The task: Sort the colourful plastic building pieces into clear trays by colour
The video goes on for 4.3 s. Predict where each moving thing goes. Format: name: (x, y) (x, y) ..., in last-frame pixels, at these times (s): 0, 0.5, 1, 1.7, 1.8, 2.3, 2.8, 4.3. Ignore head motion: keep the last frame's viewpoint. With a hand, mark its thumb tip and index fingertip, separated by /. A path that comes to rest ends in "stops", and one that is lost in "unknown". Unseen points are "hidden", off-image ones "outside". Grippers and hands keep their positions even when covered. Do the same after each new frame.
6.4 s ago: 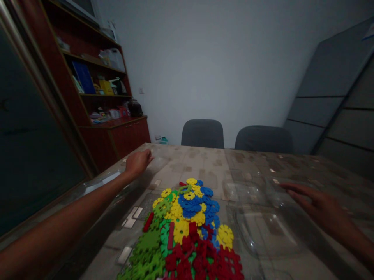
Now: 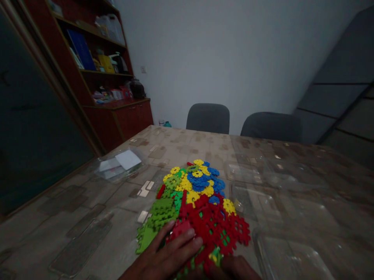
pile of colourful plastic building pieces: (193, 212) (192, 215) (195, 211) (191, 210) (191, 212) (184, 215) (189, 214) (187, 214)
left hand: (179, 272)/(197, 244) (160, 214)/(172, 195) (165, 259)/(180, 206) (210, 178)/(212, 168) (211, 183)/(213, 178) (170, 190)/(177, 180) (167, 215)/(175, 189) (143, 222)/(153, 189)

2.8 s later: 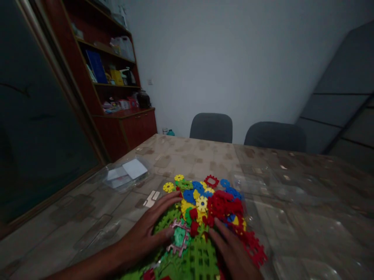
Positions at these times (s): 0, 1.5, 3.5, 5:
pile of colourful plastic building pieces: (196, 226) (194, 226) (203, 227) (210, 224)
left hand: (174, 227)/(181, 199) (150, 233)/(159, 199) (174, 260)/(187, 242) (186, 209)/(198, 198)
right hand: (221, 258)/(211, 228) (232, 246)/(232, 216) (210, 274)/(201, 252) (274, 169)/(267, 165)

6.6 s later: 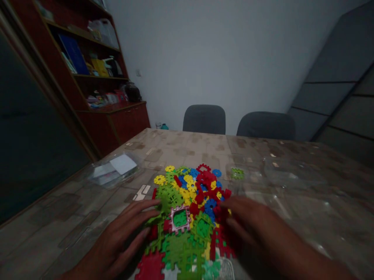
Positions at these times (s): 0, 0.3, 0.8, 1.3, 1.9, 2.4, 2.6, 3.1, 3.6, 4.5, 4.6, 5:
light green lattice square piece: (202, 227) (200, 225) (205, 220) (243, 176) (237, 169) stops
light green lattice square piece: (192, 261) (192, 261) (194, 262) (197, 263) (183, 235) (203, 200) (205, 203) (253, 159) (249, 167) (250, 174) stops
right hand: (231, 215)/(219, 212) (209, 246)/(195, 217) (216, 230)/(210, 233) (247, 177)/(241, 171) (237, 162)/(238, 161) (216, 198)/(210, 195) (221, 191)/(216, 196) (257, 155)/(253, 157) (248, 161)/(250, 162) unknown

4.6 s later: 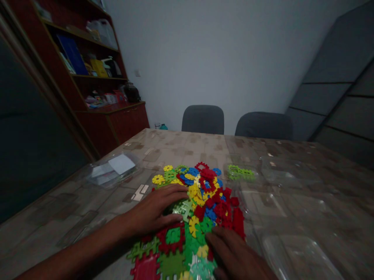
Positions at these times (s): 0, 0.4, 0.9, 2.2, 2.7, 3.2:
pile of colourful plastic building pieces: (191, 219) (190, 219) (193, 212) (190, 210) stops
green round gear piece: (207, 226) hidden hidden hidden hidden (326, 232)
left hand: (182, 218)/(191, 199) (178, 211)/(190, 209) (190, 252)/(200, 235) (189, 262)/(204, 253) (209, 268)/(224, 255) outside
right hand: (225, 268)/(202, 239) (207, 238)/(197, 233) (216, 242)/(212, 243) (218, 244)/(209, 243) unknown

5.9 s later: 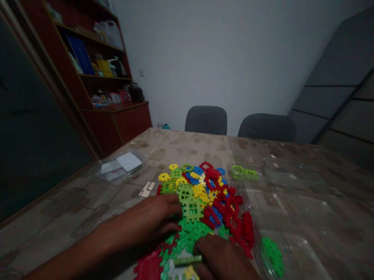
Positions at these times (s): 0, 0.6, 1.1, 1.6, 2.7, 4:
green round gear piece: hidden hidden hidden (200, 223) (258, 218) (269, 242)
left hand: (174, 227)/(176, 228) (172, 244)/(192, 222) (182, 234)/(196, 219) (188, 223)/(203, 197) (201, 248)/(198, 236) (183, 216)/(195, 207)
right hand: (206, 261)/(197, 255) (205, 252)/(196, 233) (207, 245)/(193, 232) (206, 237)/(201, 242) (262, 214)/(272, 228) unknown

